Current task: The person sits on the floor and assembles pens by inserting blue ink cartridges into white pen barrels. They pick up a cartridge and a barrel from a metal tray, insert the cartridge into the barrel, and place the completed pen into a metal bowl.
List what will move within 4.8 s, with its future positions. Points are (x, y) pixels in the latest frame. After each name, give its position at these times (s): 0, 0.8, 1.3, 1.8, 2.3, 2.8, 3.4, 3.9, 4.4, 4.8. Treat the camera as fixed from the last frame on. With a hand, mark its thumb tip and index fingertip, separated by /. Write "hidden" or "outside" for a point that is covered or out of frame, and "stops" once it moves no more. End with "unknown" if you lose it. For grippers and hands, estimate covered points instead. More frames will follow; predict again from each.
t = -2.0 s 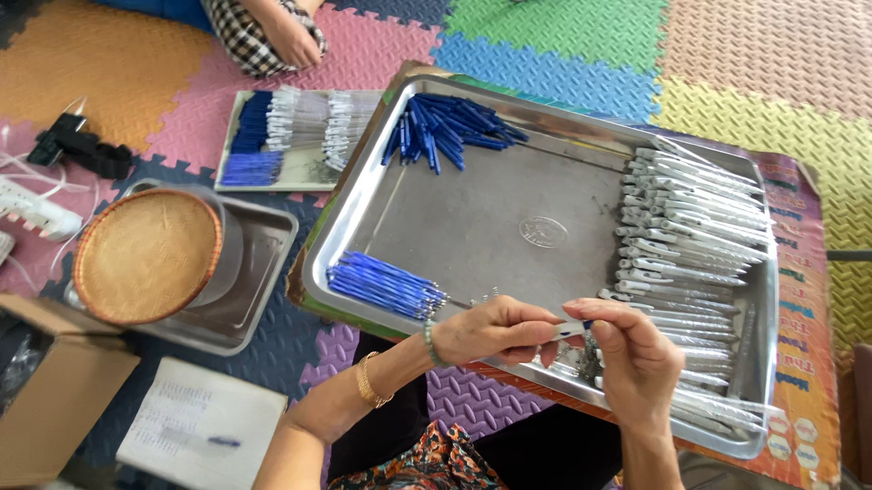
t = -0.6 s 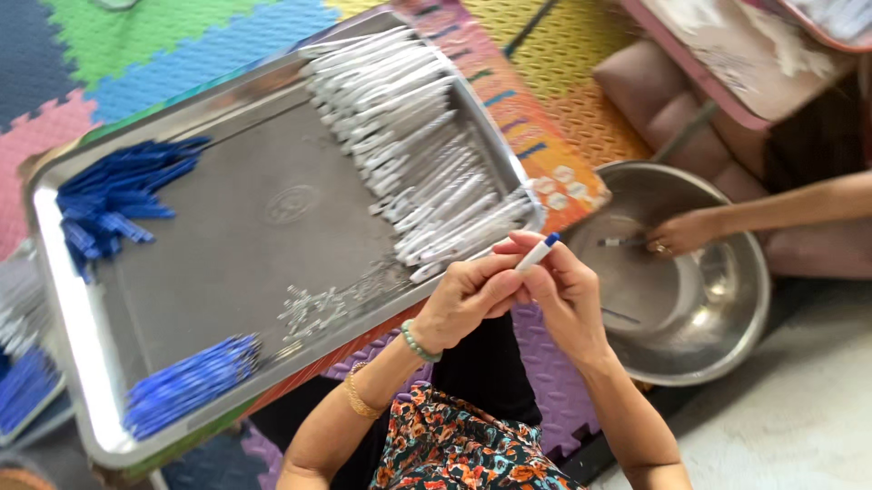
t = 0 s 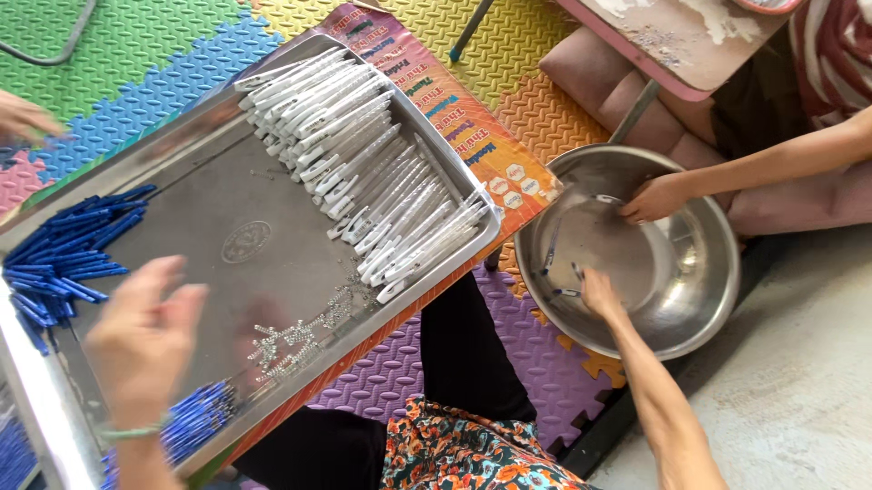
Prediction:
thin blue ink cartridge: hidden hidden hidden (111, 386) (2, 431) (42, 401) (68, 403) (82, 397) (74, 404) (55, 416)
small metal spring: hidden hidden hidden hidden hidden hidden hidden (199, 345) (183, 358) (189, 355)
left hand: (195, 288)/(175, 260) (63, 335)/(51, 315) (111, 323)/(103, 298) (83, 391)/(56, 361) outside (2, 409)/outside (5, 421)/outside (10, 419)/outside (0, 426)/outside outside
right hand: (586, 277)/(578, 275) (258, 303)/(250, 289) (210, 358)/(206, 359) (196, 360)/(194, 351) (120, 269)/(115, 256) (362, 171)/(353, 157) (265, 324)/(266, 316) (208, 347)/(202, 338) (193, 363)/(189, 354) (197, 359)/(196, 350)

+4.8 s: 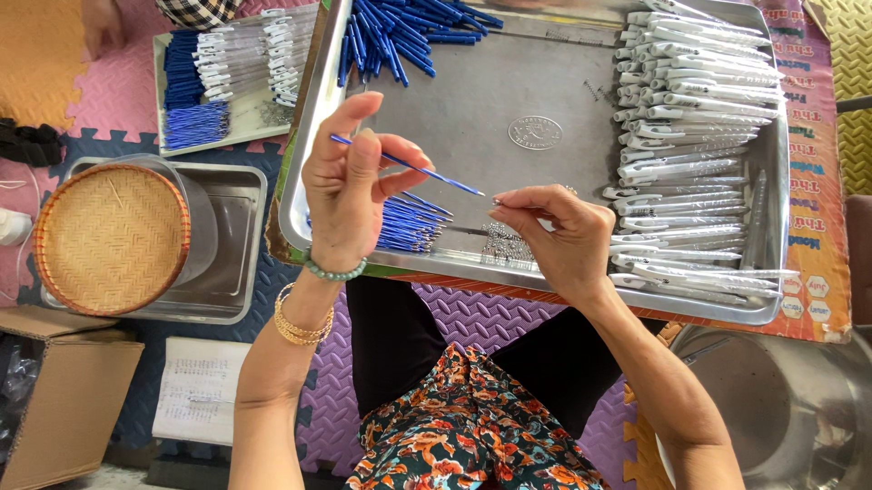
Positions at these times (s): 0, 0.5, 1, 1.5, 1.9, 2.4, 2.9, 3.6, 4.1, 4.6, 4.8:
thin blue ink cartridge: (409, 165) (442, 178) (468, 168) (450, 137) (419, 143) hidden hidden hidden hidden hidden hidden
small metal spring: (496, 201) (486, 205) (516, 206) (513, 175) hidden hidden hidden hidden hidden hidden hidden
white pen barrel: hidden hidden hidden (562, 184) (449, 184) (362, 163) (406, 143) (481, 187) (495, 203) (500, 216) (501, 218)
dark blue pen plunger: hidden hidden hidden hidden hidden hidden (479, 97) (534, 124) (549, 147) (554, 171) (558, 172)
left hand: (366, 138)/(371, 96) (425, 157)/(434, 118) (467, 152)/(485, 131) (454, 122)/(468, 88) (452, 156)/(465, 117) (345, 132)/(347, 97) (414, 148)/(418, 117) (485, 195)/(501, 157) (489, 200)/(516, 168) (503, 215)/(527, 189) (506, 212)/(531, 190)
right hand: (495, 210)/(506, 204) (485, 210)/(500, 200) (656, 186)/(650, 161) (543, 198)/(540, 172) (445, 197)/(457, 168) (395, 73)/(403, 57) (494, 113)/(491, 101) (511, 154)/(511, 145) (545, 145)/(537, 129) (539, 181)/(535, 163) (547, 180)/(539, 158)

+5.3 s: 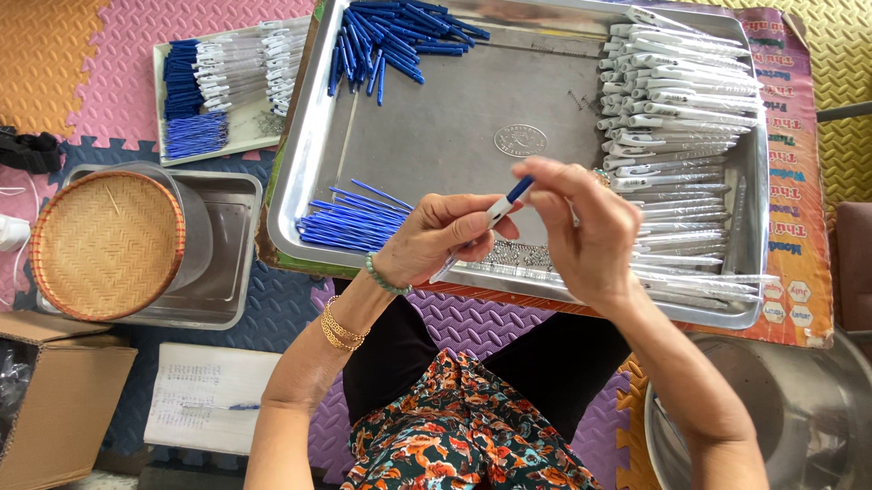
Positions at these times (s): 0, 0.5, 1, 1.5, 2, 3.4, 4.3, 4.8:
white pen barrel: (477, 231) (498, 242) (514, 243) (529, 235) (543, 268) hidden hidden hidden
thin blue ink cartridge: hidden hidden hidden hidden hidden (395, 196) (444, 216) (469, 176)
left hand: (484, 219)/(511, 197) (507, 223)/(534, 215) (520, 233)/(545, 218) (505, 251)/(535, 232) (516, 279)/(545, 263) (386, 191)/(377, 190) (442, 211)/(444, 214) (486, 207)/(489, 167)
right hand: (530, 188)/(524, 168) (531, 203)/(528, 199) (546, 205)/(549, 209) (576, 225)/(552, 207) (583, 251)/(569, 251) (633, 251)/(633, 216) (501, 230)/(499, 224) (509, 218)/(512, 214)

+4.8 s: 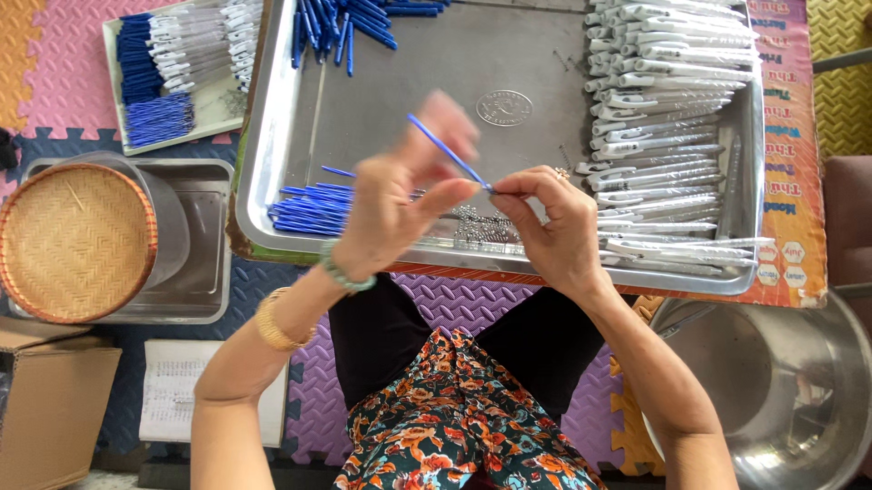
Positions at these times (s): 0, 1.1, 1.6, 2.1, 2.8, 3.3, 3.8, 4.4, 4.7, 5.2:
thin blue ink cartridge: (450, 152) (346, 108) (407, 102) hidden hidden hidden hidden hidden hidden hidden
small metal spring: (488, 188) (422, 151) hidden hidden hidden hidden hidden hidden hidden hidden
white pen barrel: hidden (481, 171) (421, 174) (344, 119) (426, 163) (449, 186) (459, 189) (533, 169) (636, 259) hidden
dark blue pen plunger: hidden hidden hidden (404, 14) (462, 92) (494, 130) (499, 139) (553, 144) (667, 216) hidden
left hand: (469, 187)/(471, 141) (397, 123)/(397, 92) (434, 171)/(419, 115) (364, 130)/(358, 96) (419, 164)/(440, 129) (445, 188)/(475, 155) (457, 189)/(485, 157) (529, 180)/(548, 136) (645, 273)/(672, 213) (501, 192)/(525, 170)
right hand: (496, 195)/(499, 191) (484, 178)/(478, 161) (420, 172)/(430, 151) (416, 25)/(427, 12) (456, 101)/(456, 88) (490, 114)/(480, 107) (488, 134)/(476, 120) (519, 227)/(592, 121) (618, 278)/(625, 277) (768, 363)/(741, 374)

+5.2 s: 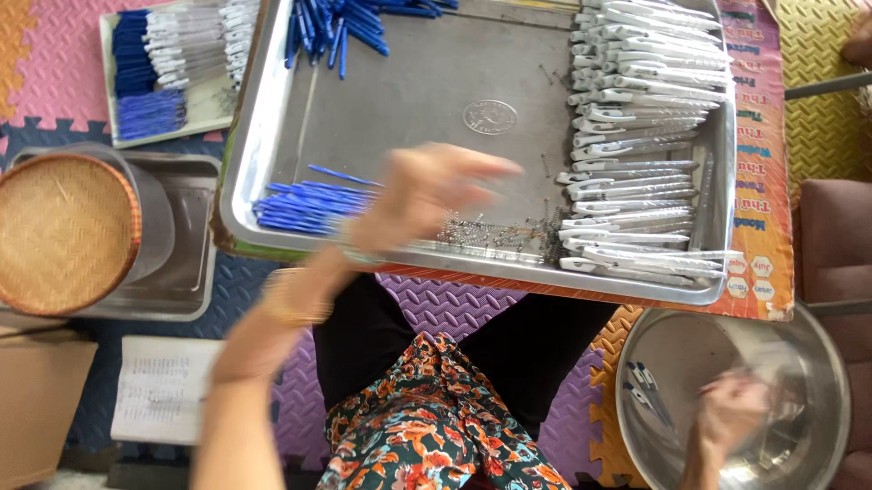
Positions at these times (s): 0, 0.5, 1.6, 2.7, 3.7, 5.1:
thin blue ink cartridge: (352, 178) (372, 180) (425, 174) (444, 155) (403, 115) hidden
small metal spring: hidden hidden (496, 192) (481, 194) (468, 150) hidden
white pen barrel: hidden hidden hidden hidden (517, 168) (335, 140)
left hand: (485, 195)/(508, 174) (359, 179)/(351, 182) (406, 177)/(416, 178) (469, 171)/(486, 171) (430, 114)/(442, 93) (329, 119)/(341, 91)
right hand: (745, 375)/(719, 385) (759, 231)/(764, 218) (506, 191)/(503, 185) (484, 197)/(491, 195) (525, 176)/(529, 162) (387, 41)/(391, 44)

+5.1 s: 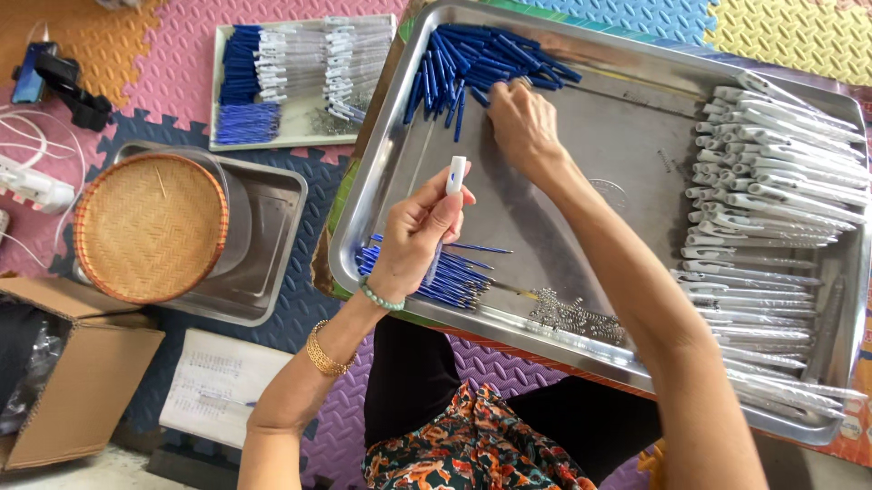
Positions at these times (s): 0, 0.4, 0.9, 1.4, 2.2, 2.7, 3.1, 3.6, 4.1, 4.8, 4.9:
white pen barrel: (447, 207) (492, 222) (525, 251) (544, 267) (694, 319) outside outside hidden hidden hidden hidden
dark blue pen plunger: (481, 98) (574, 153) (601, 205) (616, 228) (728, 310) hidden hidden hidden hidden hidden hidden
thin blue ink cartridge: hidden hidden hidden hidden (479, 263) (473, 256) (469, 251) (477, 243) (519, 268) (550, 296) (559, 297)
small metal spring: hidden hidden hidden hidden hidden hidden hidden hidden (587, 267) (554, 287) (551, 284)
left hand: (457, 199)/(468, 167) (497, 223)/(521, 191) (533, 257)/(559, 222) (552, 265)/(585, 243) (668, 330)/(690, 328) (626, 283)/(631, 279) (459, 245)/(454, 242) (471, 239)/(467, 236) (501, 257)/(513, 255) (534, 280)/(535, 281) (549, 283)/(554, 263)
right hand: (502, 105)/(504, 108) (567, 163)/(568, 156) (578, 221)/(589, 209) (602, 225)/(604, 227) (700, 310)/(661, 291) outside outside (552, 295)/(555, 291) (588, 275)/(588, 265) (561, 294)/(558, 286) (559, 290)/(558, 283)

